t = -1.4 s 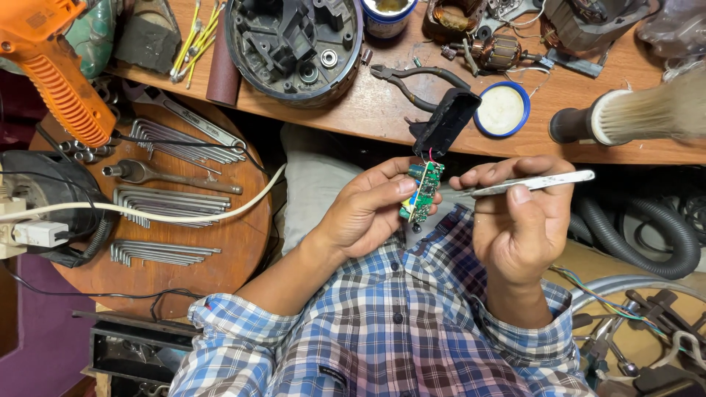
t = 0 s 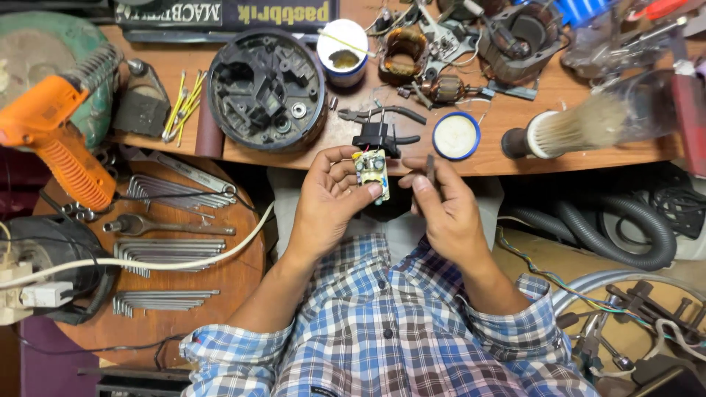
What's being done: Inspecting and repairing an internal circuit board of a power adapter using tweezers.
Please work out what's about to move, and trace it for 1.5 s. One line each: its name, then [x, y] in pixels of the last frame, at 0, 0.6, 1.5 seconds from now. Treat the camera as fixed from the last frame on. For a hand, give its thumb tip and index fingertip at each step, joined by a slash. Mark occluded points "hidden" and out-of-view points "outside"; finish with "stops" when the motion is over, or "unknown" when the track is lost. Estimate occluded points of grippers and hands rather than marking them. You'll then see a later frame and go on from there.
power adapter circuit board with attached black plug casing: [373, 172] [354, 182] [395, 145]
metal tweezers: [430, 173] [381, 185] [426, 121]
left hand: [382, 190]/[358, 150] [364, 199]/[354, 157] [389, 166]/[396, 120]
right hand: [421, 180]/[408, 166] [381, 193]/[375, 183] [428, 133]/[424, 110]

